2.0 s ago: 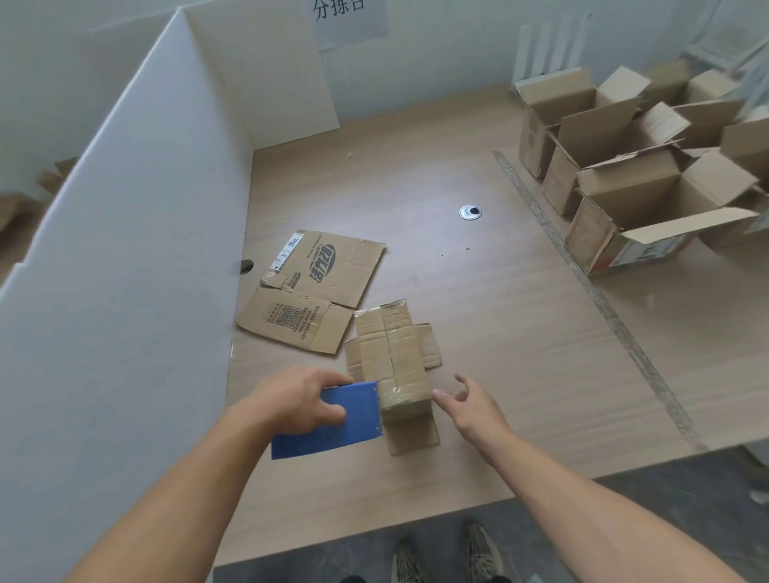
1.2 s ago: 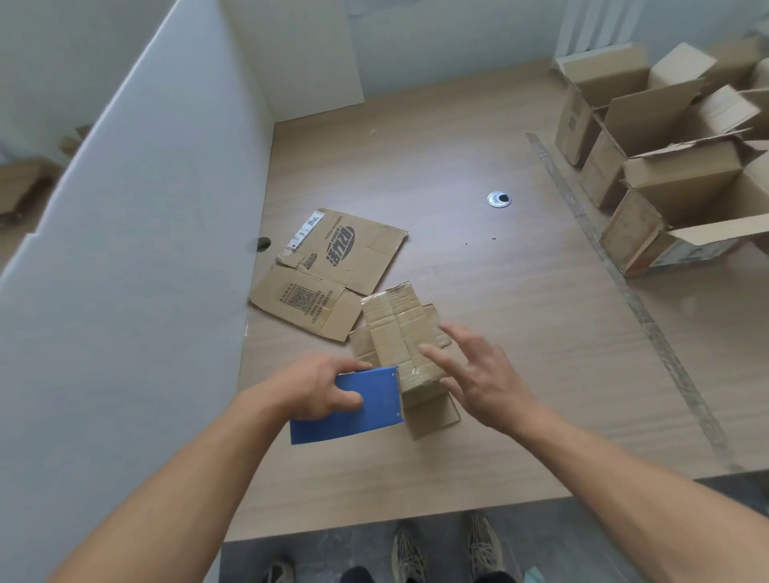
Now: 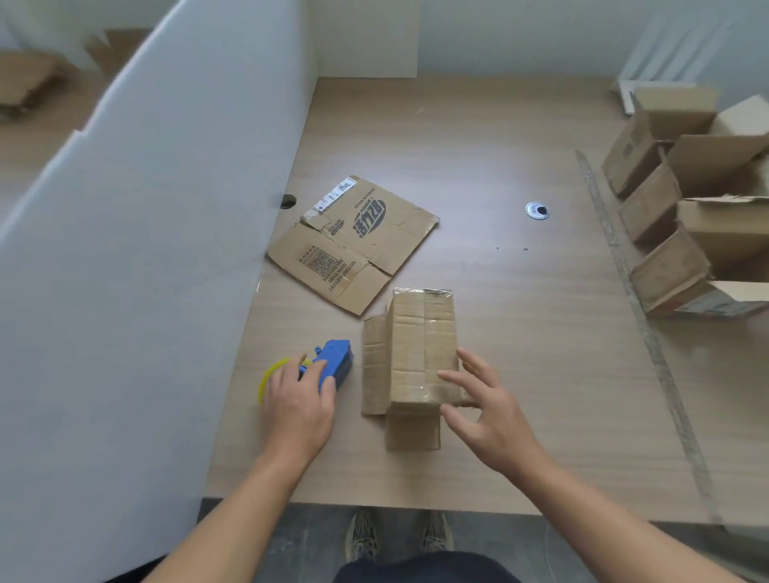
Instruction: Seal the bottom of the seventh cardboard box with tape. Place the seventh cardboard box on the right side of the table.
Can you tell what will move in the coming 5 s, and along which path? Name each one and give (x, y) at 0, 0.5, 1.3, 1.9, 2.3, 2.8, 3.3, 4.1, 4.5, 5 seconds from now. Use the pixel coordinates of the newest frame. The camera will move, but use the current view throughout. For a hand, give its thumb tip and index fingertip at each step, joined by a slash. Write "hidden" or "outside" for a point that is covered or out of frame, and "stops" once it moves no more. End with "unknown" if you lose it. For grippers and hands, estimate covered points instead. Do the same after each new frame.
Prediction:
small plain cardboard box: (419, 357) (418, 359) (430, 392) (433, 389) (438, 389) (434, 394) (464, 395) outside outside outside
left hand: (325, 378)/(319, 358) (395, 385)/(378, 361) (403, 401)/(368, 360) (421, 384)/(384, 368) (385, 373)/(389, 361) (383, 368)/(388, 366) (412, 363)/(415, 338) outside outside outside
right hand: (440, 407)/(437, 375) (430, 402)/(430, 380) (475, 373)/(483, 348) (456, 377)/(491, 346) (488, 373)/(491, 348) (491, 380)/(495, 361) (540, 389)/(543, 372) outside outside outside

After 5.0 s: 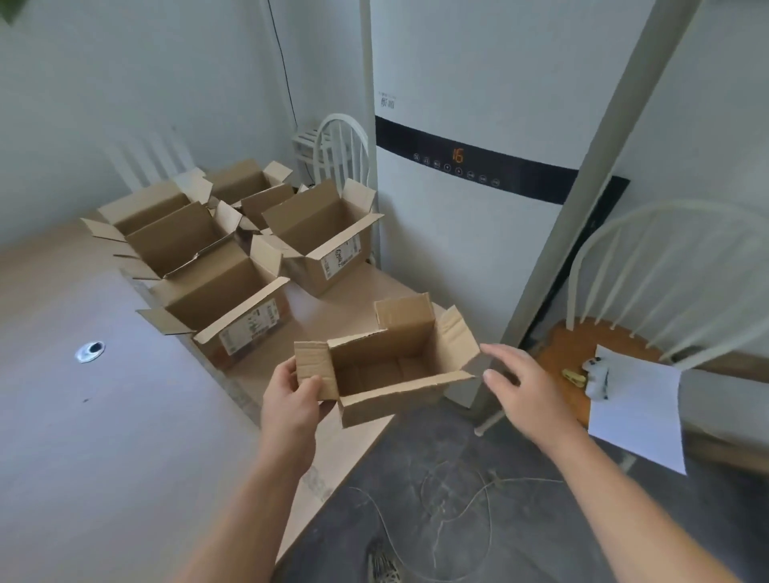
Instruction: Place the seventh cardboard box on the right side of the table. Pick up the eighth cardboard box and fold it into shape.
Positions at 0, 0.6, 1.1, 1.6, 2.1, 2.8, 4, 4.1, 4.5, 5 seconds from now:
small plain cardboard box: (387, 368) (390, 334) (387, 317) (381, 302) (376, 294) (370, 275) stops
left hand: (316, 378)/(309, 355) (340, 335)/(321, 313) (352, 285)/(354, 296) (347, 277)/(338, 274) (341, 266)/(331, 268) (298, 320)/(293, 325) outside outside outside outside
right hand: (486, 370)/(478, 345) (402, 343)/(389, 326) (428, 319)/(410, 304) (406, 288)/(398, 281) (392, 286)/(382, 278) (344, 280)/(345, 282) outside outside outside outside

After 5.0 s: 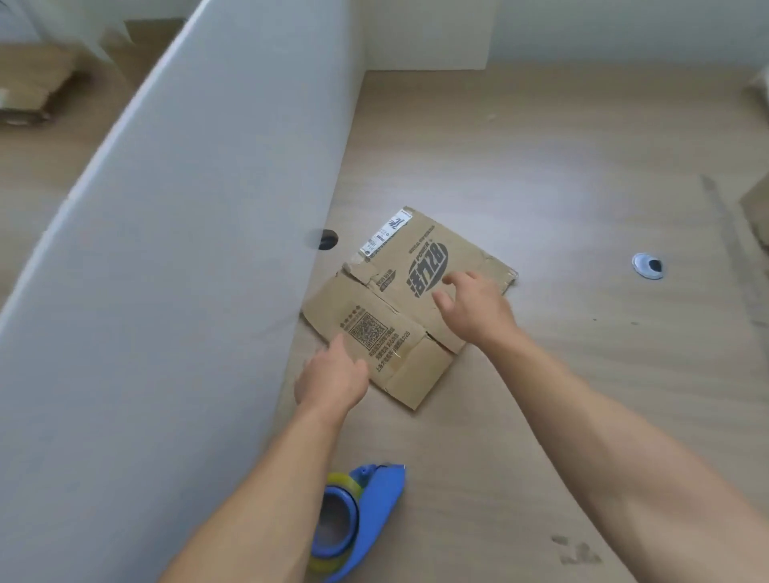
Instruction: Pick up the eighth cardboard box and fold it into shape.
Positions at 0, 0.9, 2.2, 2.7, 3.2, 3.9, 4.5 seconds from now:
printed cardboard box with white label: (406, 305) (460, 314) outside outside outside (539, 567) (555, 529)
left hand: (355, 361)/(340, 335) (417, 327)/(375, 291) outside outside outside/(523, 546) outside outside/(446, 579)
right hand: (438, 287)/(446, 278) (533, 295)/(555, 285) outside outside outside outside outside

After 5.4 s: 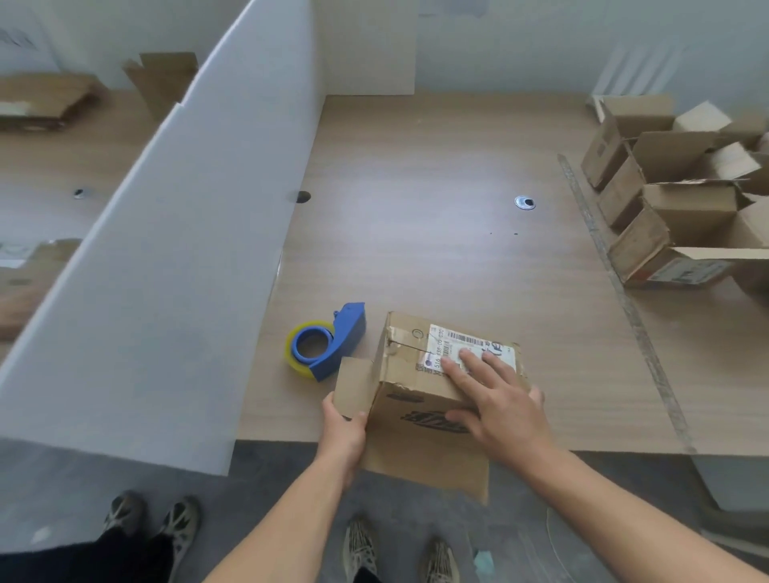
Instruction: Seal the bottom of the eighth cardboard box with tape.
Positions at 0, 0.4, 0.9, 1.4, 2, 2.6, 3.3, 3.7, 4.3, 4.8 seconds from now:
blue tape dispenser with yellow roll: (327, 343) (327, 343) (322, 332) (313, 328) (340, 260) (383, 285) (398, 288) (402, 289) (413, 287) (412, 290)
printed cardboard box with white label: (442, 391) (447, 367) (440, 352) (440, 352) (413, 318) (420, 308) (445, 296) stops
left hand: (364, 411)/(342, 390) (368, 388)/(351, 366) (349, 355)/(345, 317) (331, 339)/(331, 295) (345, 285)/(354, 232) (373, 315)/(405, 295) (378, 319)/(418, 295) (393, 325)/(421, 298) (410, 313)/(435, 284) (409, 313)/(434, 279)
right hand: (445, 407)/(443, 352) (461, 407)/(445, 356) (439, 376)/(438, 334) (431, 348)/(431, 319) (405, 324)/(404, 297) (436, 299)/(426, 262) (446, 283)/(437, 290) (440, 291)/(441, 293) (494, 282)/(497, 291) (487, 285)/(496, 286)

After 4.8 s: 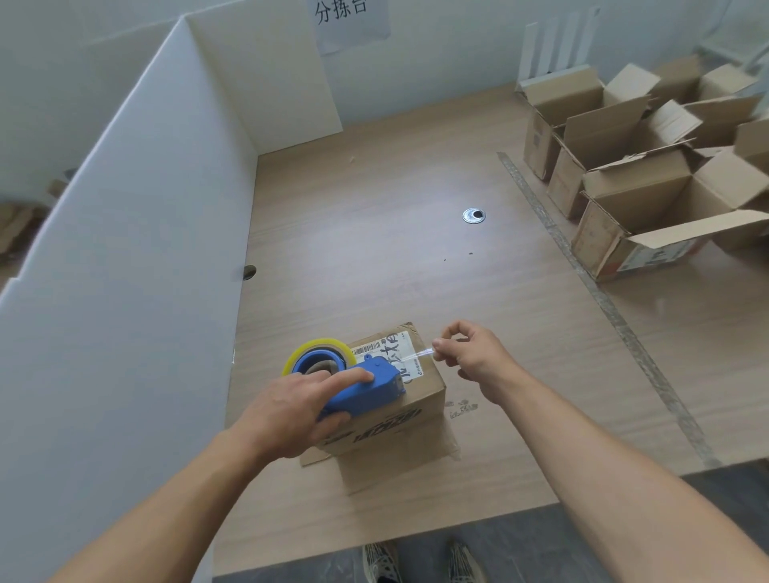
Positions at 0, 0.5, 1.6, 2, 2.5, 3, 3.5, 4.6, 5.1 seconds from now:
blue tape dispenser with yellow roll: (342, 382) (344, 382) (259, 419) (227, 456) (228, 478) (276, 492) (285, 497) (275, 448) (278, 450)
printed cardboard box with white label: (377, 389) (377, 389) (367, 396) (359, 405) (353, 413) (371, 398) (364, 396) (368, 362) (374, 362)
left hand: (349, 405)/(362, 365) (353, 403)/(365, 362) (266, 406)/(285, 368) (235, 440)/(261, 402) (244, 454)/(261, 430) (277, 480)/(297, 437) (287, 481)/(302, 442) (290, 485)/(298, 443) (286, 494)/(307, 461)
right hand: (433, 342)/(443, 342) (432, 363)/(443, 355) (412, 341)/(417, 339) (406, 344)/(403, 346) (406, 345)/(411, 322) (350, 422)/(354, 370) (344, 427)/(345, 373) (372, 414)/(355, 385) (348, 437)/(333, 422)

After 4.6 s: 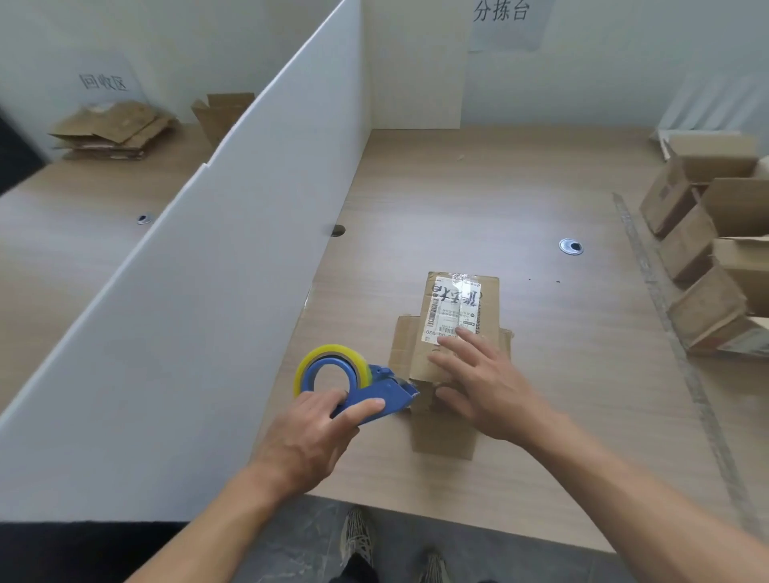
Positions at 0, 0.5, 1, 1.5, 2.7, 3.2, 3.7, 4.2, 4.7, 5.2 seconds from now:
blue tape dispenser with yellow roll: (352, 387) (356, 389) (385, 411) (354, 379) (370, 373) (359, 376) (368, 344) (367, 348) (387, 350) (371, 344)
printed cardboard box with white label: (454, 343) (459, 345) (459, 345) (459, 345) (452, 335) (449, 327) (449, 324) (446, 328) stops
left hand: (353, 424)/(376, 389) (349, 431)/(384, 408) (367, 440)/(406, 397) (358, 363)/(398, 338) (379, 364)/(411, 346) (357, 368)/(389, 341) (376, 350)/(393, 314) (368, 349)/(353, 309) (397, 355)/(376, 317) (372, 354)/(355, 305)
right hand: (440, 391)/(431, 360) (426, 401)/(407, 385) (452, 392)/(458, 399) (517, 385)/(528, 397) (488, 389)/(497, 363) (466, 362)/(447, 349) (460, 361)/(441, 344) (484, 354)/(508, 329) (480, 360)/(484, 347) (460, 338)/(470, 303)

